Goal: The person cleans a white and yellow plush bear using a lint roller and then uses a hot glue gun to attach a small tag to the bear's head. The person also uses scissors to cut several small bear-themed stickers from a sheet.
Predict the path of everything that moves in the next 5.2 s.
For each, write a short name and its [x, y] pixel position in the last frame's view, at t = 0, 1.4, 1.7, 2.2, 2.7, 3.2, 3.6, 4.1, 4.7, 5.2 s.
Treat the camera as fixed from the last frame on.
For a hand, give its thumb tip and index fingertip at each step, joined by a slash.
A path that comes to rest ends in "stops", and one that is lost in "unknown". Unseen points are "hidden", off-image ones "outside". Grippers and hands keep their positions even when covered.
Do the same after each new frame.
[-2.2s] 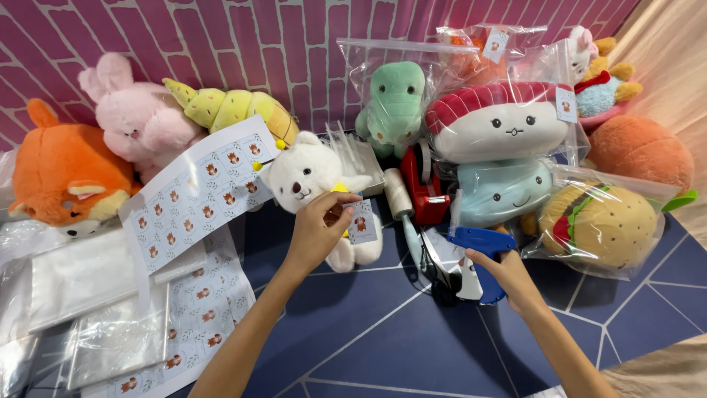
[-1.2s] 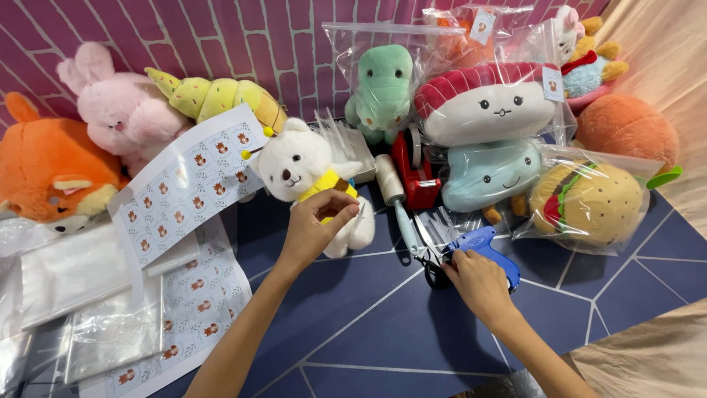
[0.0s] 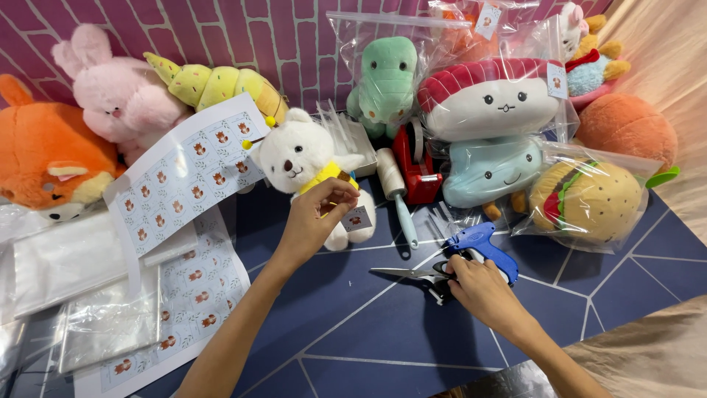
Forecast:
black-handled scissors: [420, 275] [419, 237] [417, 236] [415, 235] [418, 232] [418, 234] [417, 235] [419, 235] [417, 233] [424, 229]
small bear-print paper tag: [356, 220] [343, 204] [343, 204] [343, 204] [344, 204] hidden hidden hidden hidden hidden
left hand: [353, 203]/[357, 198] [360, 216]/[365, 194] [360, 220]/[360, 181] [357, 223]/[359, 193] [362, 220]/[361, 199] [359, 219]/[360, 189] [361, 219]/[361, 188] [363, 219]/[363, 207] stops
right hand: [452, 282]/[452, 276] [423, 258]/[428, 249] [422, 258]/[426, 246] [427, 257]/[425, 246] [428, 251]/[432, 245] [423, 258]/[430, 247] [428, 252]/[429, 245] [431, 248]/[431, 244] [422, 251]/[428, 245] [428, 247]/[435, 244]

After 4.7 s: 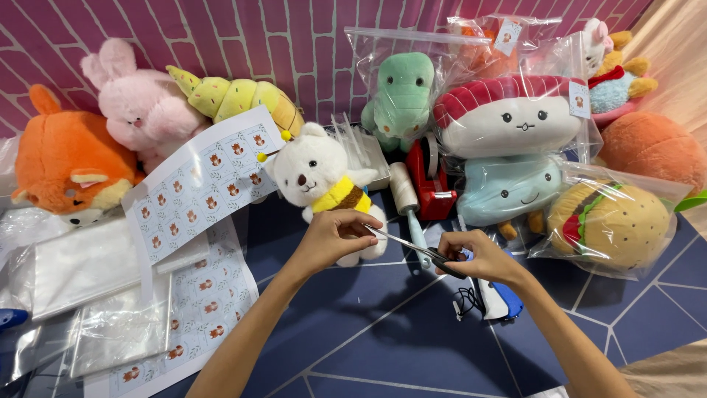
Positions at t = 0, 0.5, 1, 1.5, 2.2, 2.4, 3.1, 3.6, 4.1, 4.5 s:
black-handled scissors: [429, 253] [436, 249] [457, 262] [429, 269] [412, 272] stops
small bear-print paper tag: hidden hidden [367, 222] [371, 220] [387, 242] [390, 245] [393, 237] [408, 230] [386, 240] [378, 233]
left hand: [376, 244]/[381, 226] [374, 242]/[379, 222] [372, 225]/[376, 215] [367, 204]/[366, 197] [393, 234]/[389, 217] [390, 231]/[390, 218] [363, 225]/[361, 230] [295, 249]/[295, 251] [382, 233]/[376, 227] [375, 221]/[370, 217]
right hand: [434, 272]/[440, 266] [440, 268]/[447, 265] [473, 282]/[481, 286] [438, 263]/[425, 250] [388, 233]/[384, 230] [392, 240]/[386, 234] [396, 232]/[393, 228] [409, 224]/[408, 210] [389, 234]/[388, 219] [468, 240]/[476, 243]

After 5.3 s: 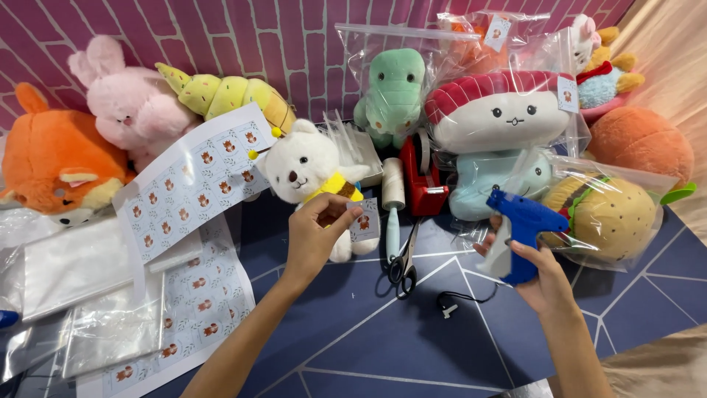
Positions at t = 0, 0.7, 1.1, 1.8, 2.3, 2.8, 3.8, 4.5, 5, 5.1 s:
blue tagging gun: [524, 223] [435, 196] [424, 201] [453, 174] [446, 154] [413, 159] [402, 163] [404, 154] stops
small bear-print paper tag: [363, 220] [372, 199] [374, 196] [387, 174] [395, 159] [392, 148] [384, 148] [389, 144] stops
white plush bear in bee costume: [319, 184] [319, 184] [319, 184] [326, 191] [352, 198] [361, 186] stops
left hand: [363, 210]/[356, 206] [371, 191]/[364, 186] [374, 196]/[374, 190] [301, 127]/[299, 126] [354, 127]/[342, 134] [366, 127]/[361, 128] [374, 143]/[371, 147] [372, 146]/[377, 140] [366, 144]/[375, 143] [366, 144]/[375, 143]
right hand: [508, 236]/[500, 215] [396, 231]/[396, 218] [390, 230]/[390, 228] [412, 202]/[409, 197] [410, 180]/[407, 175] [398, 180]/[400, 165] [388, 183]/[393, 169] [383, 183]/[393, 165] [386, 180]/[396, 165] [388, 175]/[396, 167]

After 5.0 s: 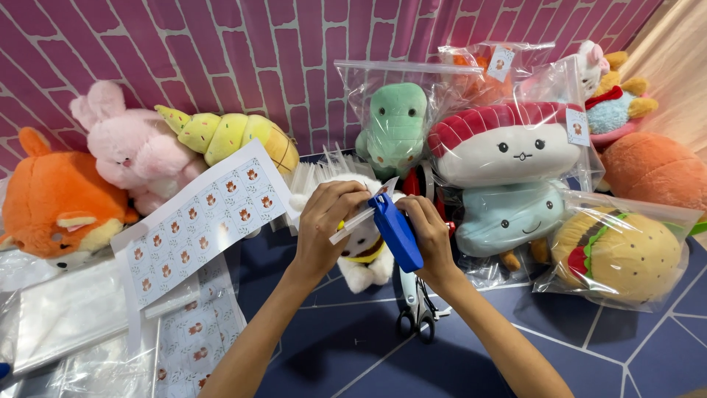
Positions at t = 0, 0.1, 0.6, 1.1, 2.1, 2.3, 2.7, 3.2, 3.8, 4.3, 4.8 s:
blue tagging gun: [395, 231] [396, 231] [401, 225] [402, 223] [411, 216] [414, 214] [417, 212] [411, 208] [413, 207] stops
small bear-print paper tag: [387, 188] [387, 188] [393, 182] [393, 181] [403, 187] [404, 185] [404, 187] [402, 185] stops
white plush bear in bee costume: [359, 237] [360, 236] [364, 231] [362, 234] [364, 233] [366, 233] [367, 235] [365, 234] [363, 232] [372, 230] [374, 232]
left hand: [362, 198]/[371, 197] [362, 198]/[372, 197] [370, 194]/[378, 191] [369, 191]/[376, 188] [371, 175]/[365, 177] [373, 177]/[367, 177] [373, 177]/[366, 179] [374, 173]/[366, 177] [364, 183]/[364, 177] [369, 185]/[369, 174] [370, 183]/[369, 169]
right hand: [386, 226]/[396, 210] [388, 221]/[396, 212] [389, 216]/[402, 216] [392, 211]/[404, 217] [393, 225]/[396, 222] [395, 224]/[401, 232] [395, 223]/[407, 244] [399, 227]/[404, 235] [395, 224]/[397, 232] [401, 225]/[398, 235] [405, 224]/[404, 240]

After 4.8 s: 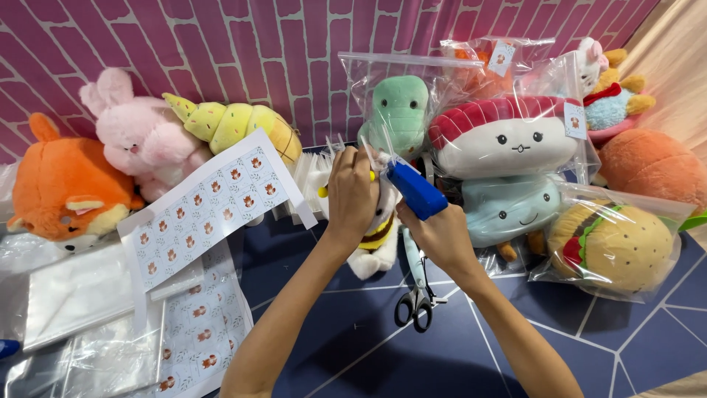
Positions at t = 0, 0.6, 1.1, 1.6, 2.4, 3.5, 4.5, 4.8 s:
blue tagging gun: [415, 190] [393, 204] [417, 199] [376, 205] [433, 184] [432, 208] [484, 202] [498, 267]
small bear-print paper tag: [404, 167] [403, 169] [399, 169] [395, 169] hidden [365, 189] [345, 202] [339, 211]
white plush bear in bee costume: [374, 218] [373, 219] [370, 219] [370, 219] [355, 205] [355, 210] [360, 212] [350, 214]
left hand: [372, 170]/[371, 157] [374, 169]/[370, 155] [372, 165]/[368, 163] [365, 173]/[362, 165] [330, 139]/[328, 141] [379, 193]/[372, 178] [350, 179]/[357, 183] [332, 199]/[350, 189]
right hand: [405, 209]/[404, 225] [396, 215]/[409, 197] [389, 196]/[386, 199] [393, 208]/[400, 221] [428, 210]/[416, 205] [421, 233]/[406, 219] [425, 211]/[424, 200] [466, 258]/[463, 254]

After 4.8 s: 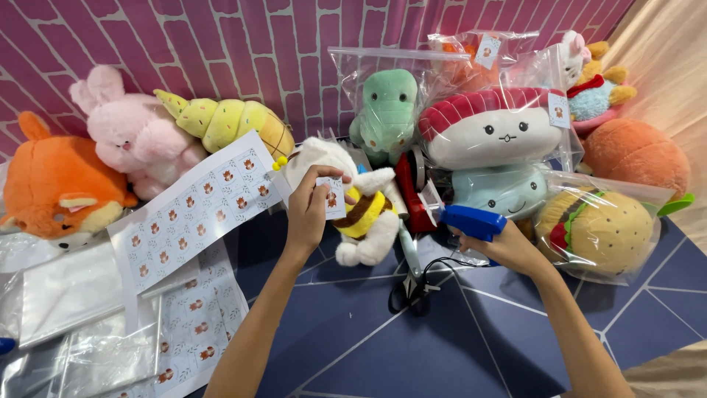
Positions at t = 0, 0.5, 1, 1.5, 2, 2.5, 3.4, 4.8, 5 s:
blue tagging gun: [474, 223] [472, 280] [473, 322] [473, 322] [473, 322] [473, 322] [473, 322] [470, 306] [474, 300]
black-handled scissors: [411, 287] [411, 287] [411, 287] [414, 303] [417, 302] [415, 242] [414, 239] [412, 306] [412, 306]
small bear-print paper tag: [331, 198] [334, 203] [330, 207] [322, 202] [324, 205] [339, 219] [358, 229] [327, 213] [323, 209]
left hand: [325, 186]/[342, 176] [331, 198]/[337, 187] [329, 200]/[332, 190] [323, 194]/[324, 183] [324, 195]/[326, 187] [339, 206]/[338, 191] [359, 222]/[359, 204] [330, 209]/[328, 207] [326, 203]/[323, 200]
right hand: [456, 243]/[454, 239] [483, 282]/[478, 253] [473, 294]/[453, 257] [426, 316]/[431, 315] [441, 313]/[443, 312] [431, 276]/[439, 252] [423, 263]/[430, 260] [483, 283]/[463, 277] [502, 310]/[478, 273]

